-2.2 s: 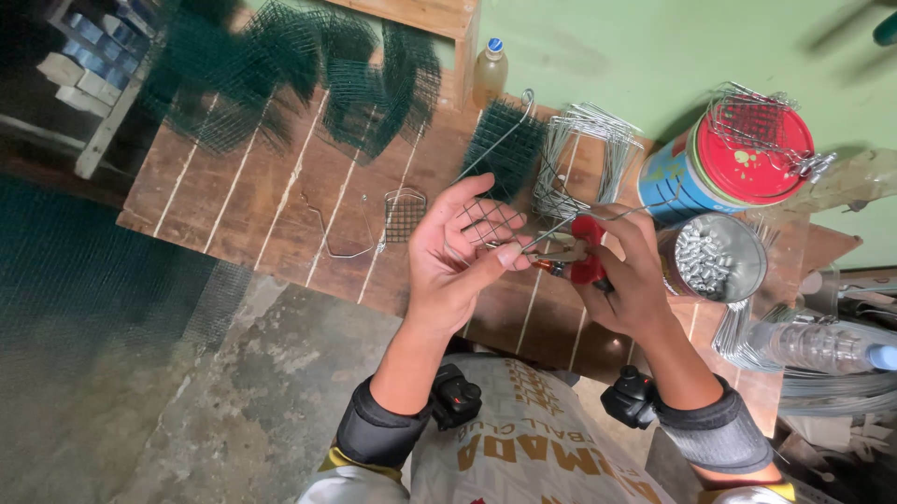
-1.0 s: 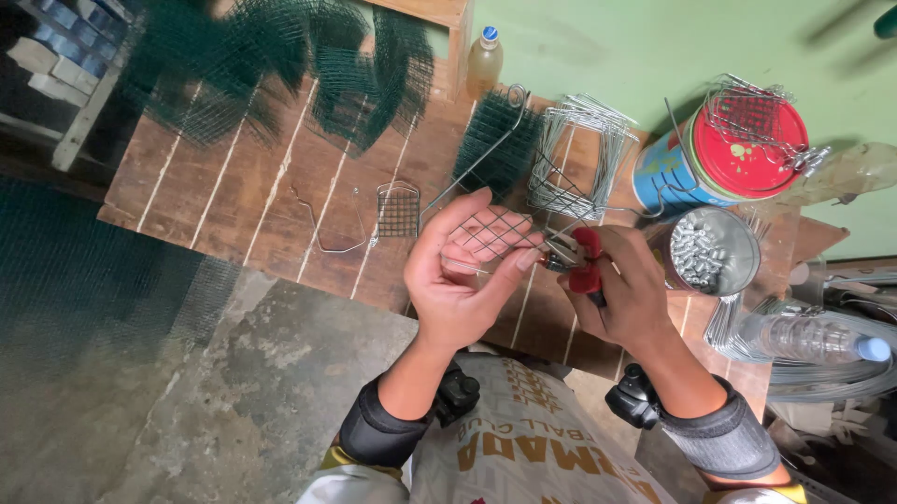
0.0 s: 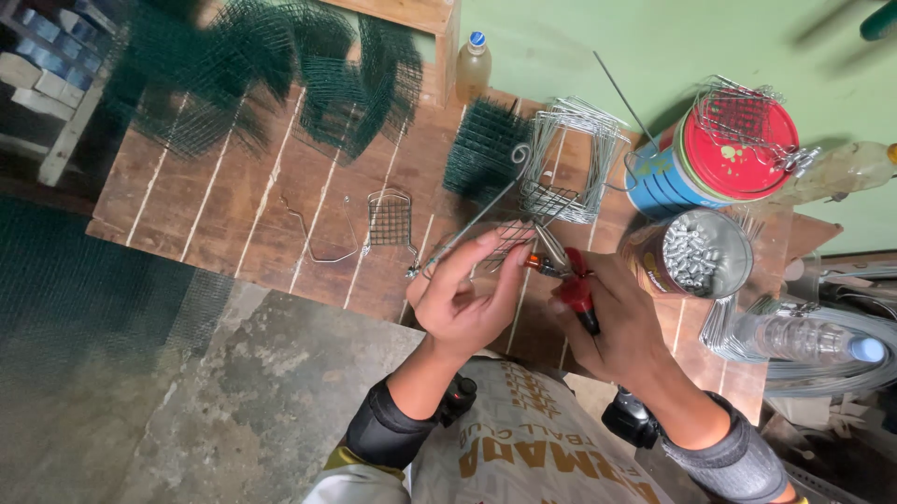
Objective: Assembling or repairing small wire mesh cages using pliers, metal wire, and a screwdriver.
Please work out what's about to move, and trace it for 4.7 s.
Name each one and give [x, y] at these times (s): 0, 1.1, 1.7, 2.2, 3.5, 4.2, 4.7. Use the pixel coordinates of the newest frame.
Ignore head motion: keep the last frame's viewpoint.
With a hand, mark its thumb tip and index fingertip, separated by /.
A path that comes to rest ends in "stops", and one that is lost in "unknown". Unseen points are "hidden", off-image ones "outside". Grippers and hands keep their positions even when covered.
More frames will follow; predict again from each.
red-handled needle-nose pliers: [572, 279] [563, 294] [585, 294] [587, 300] [580, 286] [570, 289] [562, 280]
wire mesh cage door with looped frame and long bent arm: [513, 235] [547, 272] [567, 319] [568, 363] [490, 229] [499, 239] [476, 226]
left hand: [517, 247]/[494, 229] [547, 281]/[523, 243] [549, 335]/[545, 287] [571, 385]/[561, 327] [507, 246]/[457, 188] [514, 251]/[493, 226] [473, 235]/[450, 193]
right hand: [558, 307]/[569, 288] [549, 317]/[556, 290] [574, 312]/[570, 277] [576, 325]/[566, 295] [566, 316]/[570, 290] [563, 318]/[563, 301] [551, 307]/[555, 290]

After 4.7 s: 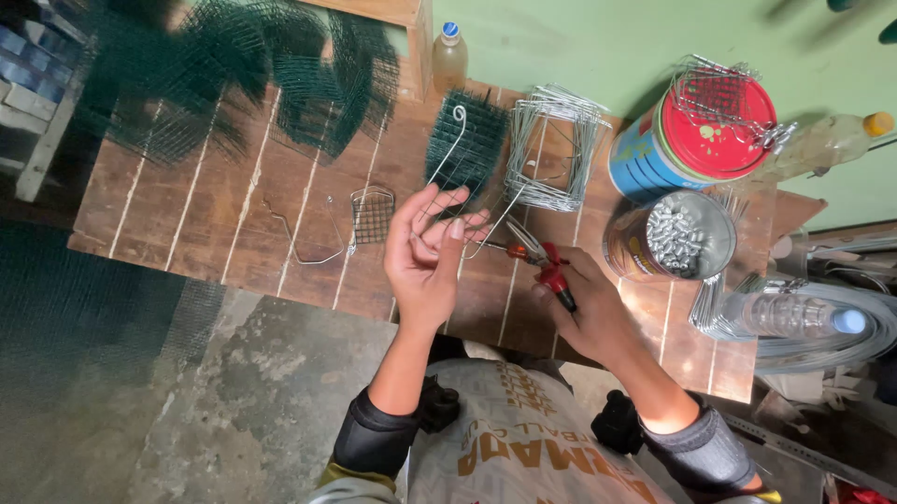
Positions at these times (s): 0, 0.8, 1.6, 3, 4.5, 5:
red-handled needle-nose pliers: [548, 267] [525, 292] [523, 300] stops
wire mesh cage door with looped frame and long bent arm: [460, 217] [452, 205] [516, 243] [538, 248] [513, 194] [507, 198]
left hand: [456, 226]/[431, 185] [446, 220]/[412, 185] [465, 202]/[467, 185] [499, 199]/[500, 192] [506, 213]/[497, 173] [506, 224]/[496, 192]
right hand: [540, 294]/[543, 278] [537, 316]/[530, 293] [545, 210]/[545, 211] [598, 201]/[592, 209] [577, 204]/[568, 202] [554, 205]/[552, 204]

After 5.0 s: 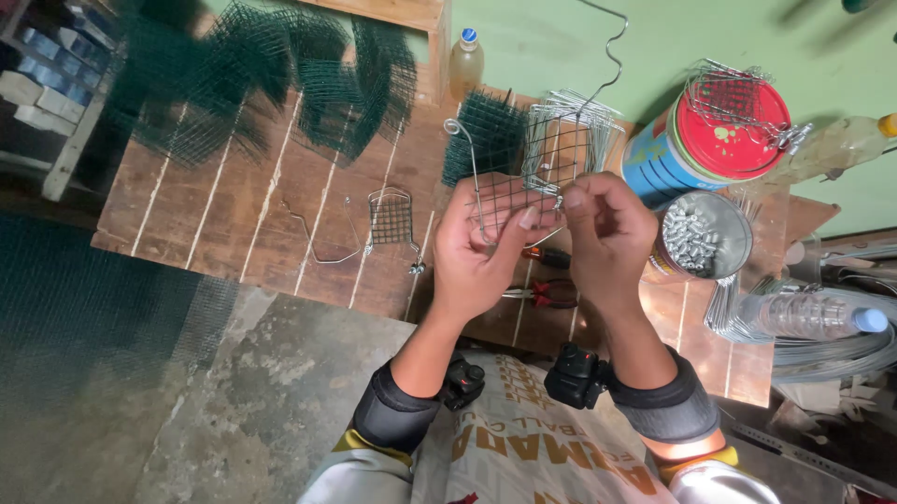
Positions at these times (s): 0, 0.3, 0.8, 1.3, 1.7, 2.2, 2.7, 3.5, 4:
wire mesh cage door with looped frame and long bent arm: [526, 188] [517, 191] [546, 163] [554, 165] [560, 164] [578, 160] [620, 152] [603, 126] [593, 138]
left hand: [525, 212]/[516, 181] [517, 216]/[505, 182] [493, 196]/[491, 189] [485, 194]/[489, 196] [502, 184]/[507, 178] [517, 172]/[528, 170] [573, 171]/[568, 173] [558, 143]/[560, 126] [550, 147]/[551, 129]
right hand: [573, 194]/[571, 194] [569, 194]/[565, 199] [591, 186]/[587, 189] [595, 194]/[595, 197] [591, 210]/[597, 206] [614, 194]/[614, 197] [665, 182]/[654, 186] [652, 145]/[657, 145] [634, 155]/[625, 149]

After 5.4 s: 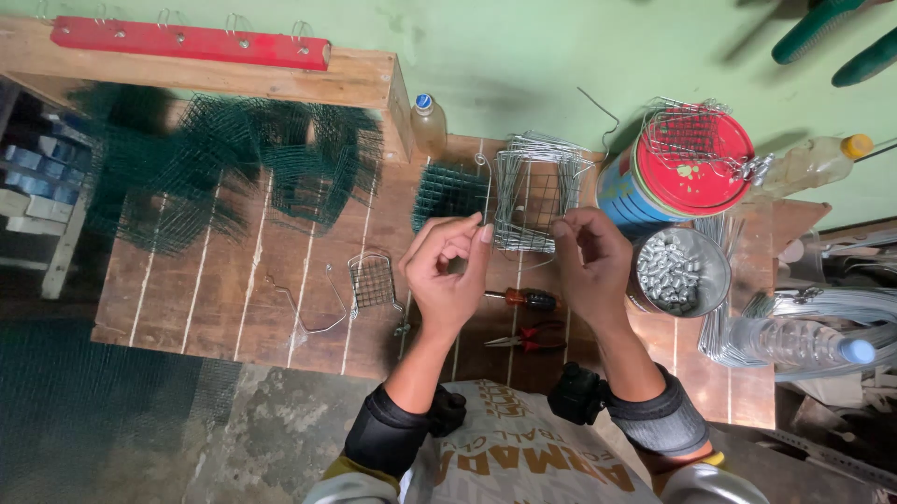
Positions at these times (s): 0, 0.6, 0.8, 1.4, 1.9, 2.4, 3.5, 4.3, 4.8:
wire mesh cage door with looped frame and long bent arm: [528, 224] [522, 229] [519, 229] [514, 236] [511, 238] [512, 239] [513, 238] [520, 247] [516, 253]
left hand: [486, 230]/[477, 218] [476, 234]/[479, 232] [478, 231]/[480, 229] [470, 225]/[473, 222] [477, 229]/[475, 230] [478, 227]/[480, 218] [495, 222]/[513, 195] [506, 240]/[523, 214] [492, 236]/[514, 214]
right hand: [558, 228]/[560, 227] [555, 236]/[559, 233] [553, 239]/[558, 236] [550, 242]/[556, 239] [547, 238]/[548, 236] [548, 241]/[548, 246] [558, 226]/[554, 219] [560, 206]/[564, 209] [570, 205]/[562, 225]

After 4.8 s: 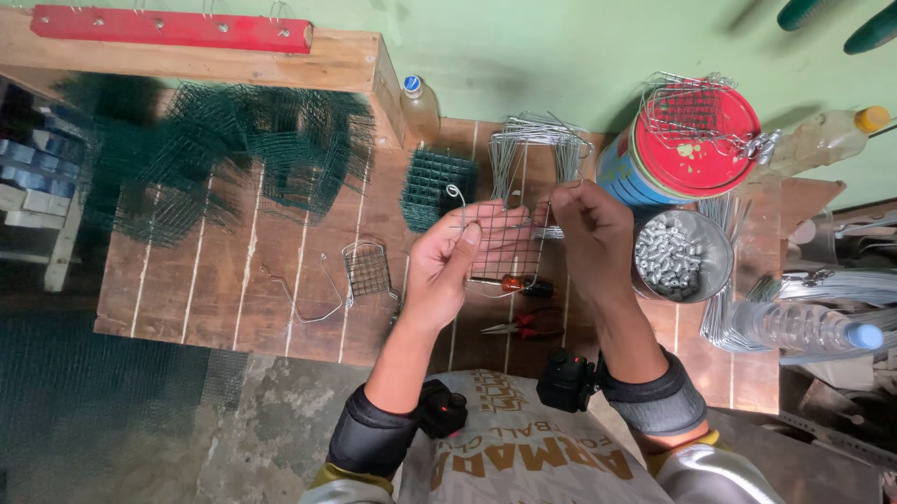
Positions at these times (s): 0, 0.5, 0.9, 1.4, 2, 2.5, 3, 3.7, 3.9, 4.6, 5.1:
wire mesh cage door with looped frame and long bent arm: [502, 244] [496, 239] [510, 232] [507, 236] [502, 238] [516, 232] [508, 251] [499, 262] [504, 262] [511, 267] [500, 267]
left hand: [475, 226]/[499, 202] [470, 218]/[491, 193] [498, 224]/[513, 195] [490, 225]/[508, 194] [479, 221]/[500, 195] [479, 225]/[477, 206] [467, 232]/[462, 219] [464, 223]/[462, 224] [469, 231]/[471, 232] [478, 252]/[475, 247] [466, 233]/[467, 237]
right hand: [559, 193]/[551, 213] [549, 210]/[548, 202] [548, 197]/[551, 191] [553, 201]/[550, 200] [560, 200]/[549, 204] [559, 200]/[564, 207] [554, 219]/[560, 227] [538, 246]/[545, 249] [546, 243]/[551, 248] [552, 240]/[558, 243] [543, 245]/[546, 249]

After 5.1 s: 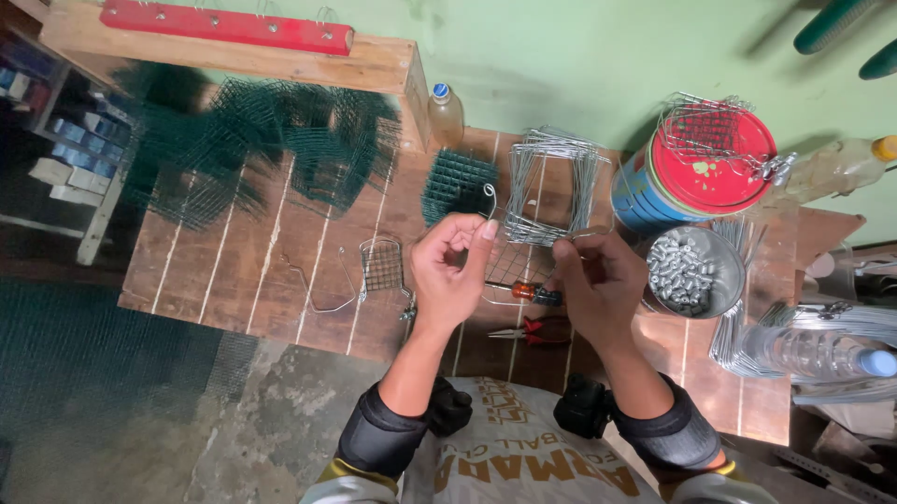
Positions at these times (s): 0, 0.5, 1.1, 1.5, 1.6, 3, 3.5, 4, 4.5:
wire mesh cage door with looped frame and long bent arm: [520, 263] [514, 267] [503, 264] [500, 252] [499, 250] [524, 270] [505, 282] [503, 290] [494, 285]
left hand: [490, 228]/[491, 232] [480, 228]/[477, 220] [466, 227]/[478, 225] [476, 216]/[475, 220] [476, 210]/[470, 216] [497, 241]/[511, 232] [525, 276]/[513, 235] [530, 286]/[515, 254] [499, 269]/[512, 252]
right hand: [562, 245]/[565, 250] [555, 245]/[559, 252] [549, 241]/[553, 249] [541, 244]/[543, 248] [537, 248]/[541, 251] [580, 254]/[584, 222] [617, 254]/[597, 265] [619, 238]/[619, 260] [604, 266]/[607, 270]

